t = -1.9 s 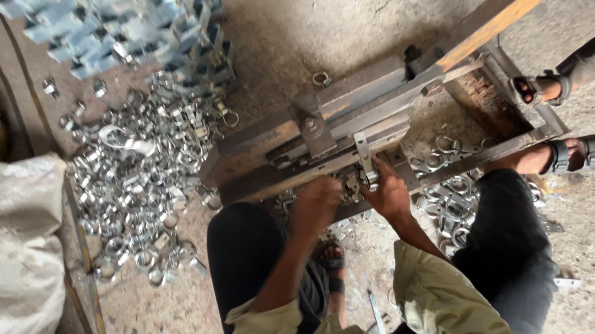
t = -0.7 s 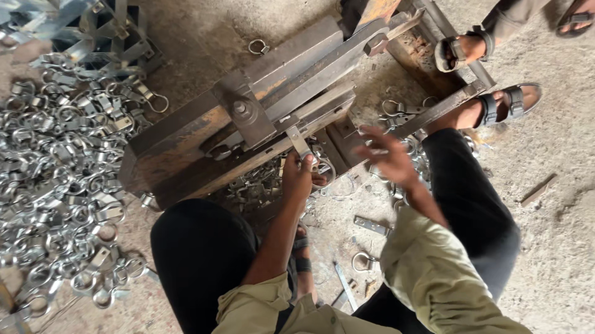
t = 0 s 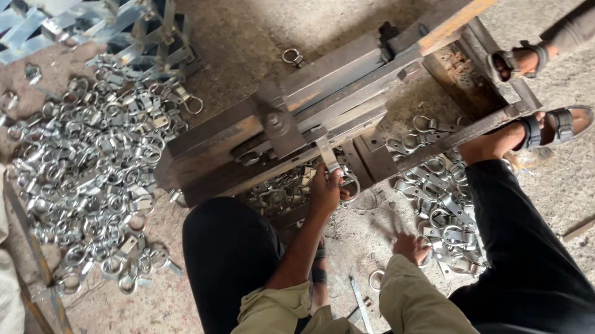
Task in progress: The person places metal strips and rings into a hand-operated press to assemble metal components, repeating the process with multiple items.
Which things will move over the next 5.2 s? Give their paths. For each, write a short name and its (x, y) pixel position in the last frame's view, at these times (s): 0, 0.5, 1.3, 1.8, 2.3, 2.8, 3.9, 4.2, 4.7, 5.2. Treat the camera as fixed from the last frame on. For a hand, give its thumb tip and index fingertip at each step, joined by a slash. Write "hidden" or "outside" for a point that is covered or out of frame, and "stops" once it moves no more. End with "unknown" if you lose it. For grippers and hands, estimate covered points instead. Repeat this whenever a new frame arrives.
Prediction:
metal ring clamp with strip: (336, 169) (345, 160) (339, 165) (339, 165) (321, 204) hidden hidden hidden hidden hidden
metal ring clamp with strip: (385, 240) (375, 234) (423, 220) (376, 177) (352, 164) (338, 168) (335, 175) (333, 175) (334, 167) (329, 177)
metal ring clamp with strip: (377, 280) (377, 280) (377, 280) (377, 280) (377, 280) (377, 280) (377, 280) (377, 280) (372, 231) (397, 214)
left hand: (338, 170)/(337, 167) (343, 159)/(347, 158) (331, 156)/(334, 154) (332, 158)/(334, 158) (320, 212)/(321, 209) (208, 181)/(195, 171) (333, 172)/(331, 170) (334, 173)/(332, 170) (341, 169)/(340, 165) (330, 162)/(333, 160)
right hand: (395, 241)/(400, 235) (366, 235)/(367, 230) (426, 200)/(416, 189) (372, 196)/(385, 166) (345, 179)/(359, 144) (329, 184)/(339, 149) (382, 187)/(385, 168) (382, 268)/(381, 253) (368, 240)/(366, 214) (385, 224)/(387, 220)

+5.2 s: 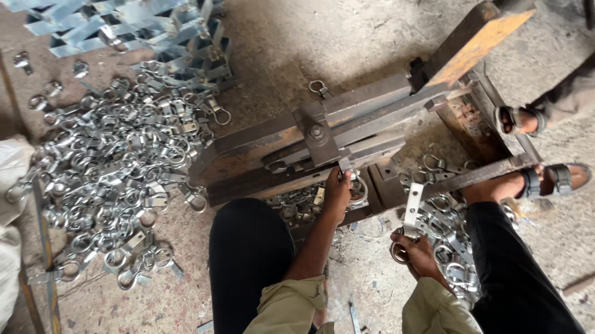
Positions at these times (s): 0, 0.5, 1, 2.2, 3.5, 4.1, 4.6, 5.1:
metal ring clamp with strip: (351, 180) (349, 177) (350, 173) (180, 170) hidden hidden hidden hidden
metal ring clamp with strip: (407, 227) (439, 206) (406, 172) (373, 172) (362, 171) (358, 171) (364, 171) (358, 168)
metal ring clamp with strip: hidden hidden hidden hidden hidden hidden (381, 226) (370, 272)
left hand: (349, 170)/(351, 170) (346, 167)/(347, 166) (349, 167)/(350, 168) (224, 188)/(206, 180) (350, 165)/(349, 170) (351, 171)/(351, 172) (364, 176)/(363, 178) (356, 164)/(361, 166)
right hand: (394, 236)/(396, 234) (432, 218)/(427, 213) (395, 198)/(400, 172) (361, 185)/(370, 156) (378, 184)/(378, 165) (403, 207)/(431, 188) (380, 220)/(376, 222) (472, 233)/(456, 233)

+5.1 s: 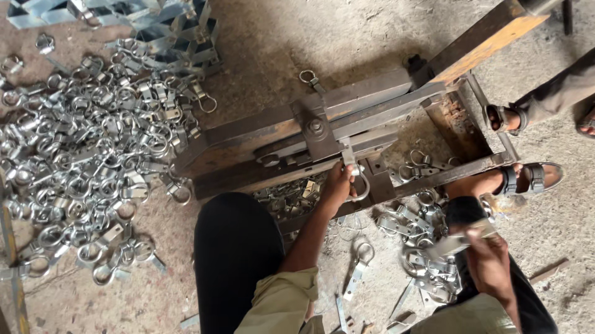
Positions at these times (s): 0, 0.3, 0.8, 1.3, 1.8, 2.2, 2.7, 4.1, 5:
metal ring clamp with strip: (353, 171) (351, 178) (347, 177) (336, 181) (169, 166) hidden hidden hidden hidden
metal ring clamp with strip: (460, 241) (397, 259) (403, 230) (382, 180) (364, 176) (360, 175) (350, 177) (357, 177) (345, 177)
metal ring clamp with strip: (359, 267) (359, 267) (359, 267) (359, 267) (359, 267) (359, 267) (359, 267) (367, 237) (355, 267)
left hand: (350, 166)/(354, 168) (345, 165)/(349, 166) (342, 164)/(345, 168) (339, 183)/(332, 173) (188, 180)/(173, 170) (345, 204)/(340, 194) (340, 186)/(338, 182) (355, 185)/(355, 180) (334, 169)/(338, 166)
right hand: (459, 233)/(443, 233) (405, 245)/(387, 239) (397, 241)/(395, 199) (381, 183)/(376, 175) (351, 192)/(363, 167) (347, 189)/(363, 163) (342, 187)/(347, 163) (372, 248)/(374, 245) (365, 289)/(369, 276)

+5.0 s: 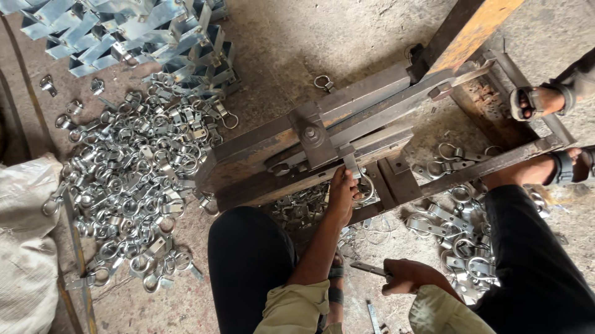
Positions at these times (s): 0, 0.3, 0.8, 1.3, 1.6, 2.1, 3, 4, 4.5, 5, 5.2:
metal ring clamp with strip: (358, 178) (356, 177) (358, 173) (136, 147) (105, 164) hidden hidden hidden hidden hidden hidden
metal ring clamp with strip: (374, 270) (373, 267) (449, 145) (384, 168) (374, 169) (367, 177) (361, 174) (372, 177) (368, 173) (361, 174) (361, 175)
metal ring clamp with strip: hidden hidden hidden hidden hidden hidden hidden (412, 256) (427, 226) (388, 235) (414, 208)
left hand: (349, 170)/(354, 167) (349, 168)/(352, 168) (360, 179)/(357, 176) (208, 198)/(195, 187) (341, 222)/(332, 204) (355, 188)/(354, 183) (360, 170)/(358, 170) (374, 179)/(373, 175) (369, 168)/(372, 168) (357, 164)/(361, 162) (356, 162)/(360, 161)
right hand: (385, 293)/(391, 280) (388, 288)/(389, 279) (436, 172)/(439, 165) (373, 190)/(391, 163) (363, 188)/(377, 161) (358, 189)/(369, 165) (409, 202)/(420, 192) (424, 257)/(423, 257) (440, 212)/(426, 210) (378, 241)/(381, 238) (405, 221)/(403, 208)

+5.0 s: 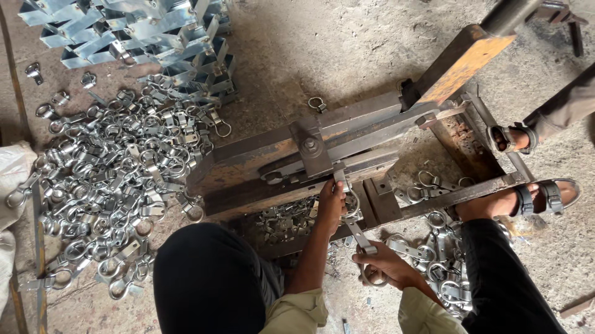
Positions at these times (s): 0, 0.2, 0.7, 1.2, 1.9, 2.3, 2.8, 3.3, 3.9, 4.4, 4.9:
metal ring clamp with strip: (345, 189) (345, 190) (342, 190) (342, 188) (330, 213) (81, 158) hidden hidden hidden hidden hidden
metal ring clamp with strip: (365, 250) (390, 225) (370, 194) (370, 191) (361, 190) (354, 190) (346, 193) (339, 194) (341, 195) (353, 191) (349, 197)
left hand: (341, 181)/(344, 180) (340, 179)/(343, 180) (339, 179)/(341, 184) (338, 178)/(341, 181) (327, 220)/(328, 214) (184, 170)/(161, 167) (338, 204)/(335, 202) (342, 197)/(341, 195) (342, 198)/(339, 195) (353, 194)/(350, 190) (344, 184)/(347, 184)
right hand: (356, 255)/(358, 253) (382, 236)/(380, 225) (366, 213)/(377, 192) (361, 207)/(377, 186) (352, 207)/(368, 184) (345, 208)/(361, 186) (339, 204)/(353, 182) (342, 217)/(348, 189) (388, 230)/(397, 232) (358, 261)/(368, 250) (389, 299)/(393, 267)

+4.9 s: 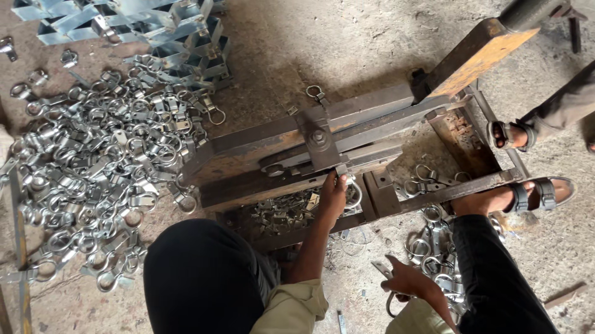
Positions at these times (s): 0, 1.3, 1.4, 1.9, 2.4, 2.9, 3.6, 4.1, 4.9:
metal ring clamp with strip: (348, 186) (325, 214) (331, 200) (95, 131) hidden hidden hidden hidden hidden
metal ring clamp with strip: (394, 290) (365, 177) (364, 179) (354, 184) (345, 184) (347, 192) (350, 178) (344, 179) (345, 182)
metal ring clamp with strip: hidden hidden hidden hidden hidden hidden (416, 236) (369, 263) (420, 294)
left hand: (343, 174)/(345, 174) (336, 208)/(334, 201) (324, 210)/(327, 204) (305, 186)/(305, 183) (348, 191)/(343, 182) (349, 188)/(347, 187) (353, 186)/(350, 180) (342, 178)/(343, 176) (342, 173)/(343, 174)
right hand: (385, 287)/(388, 255) (351, 194)/(366, 170) (350, 194)/(369, 170) (344, 199)/(357, 171) (342, 197)/(348, 171) (383, 206)/(384, 185) (402, 237)/(412, 226) (390, 265)/(388, 260) (411, 278)/(402, 263)

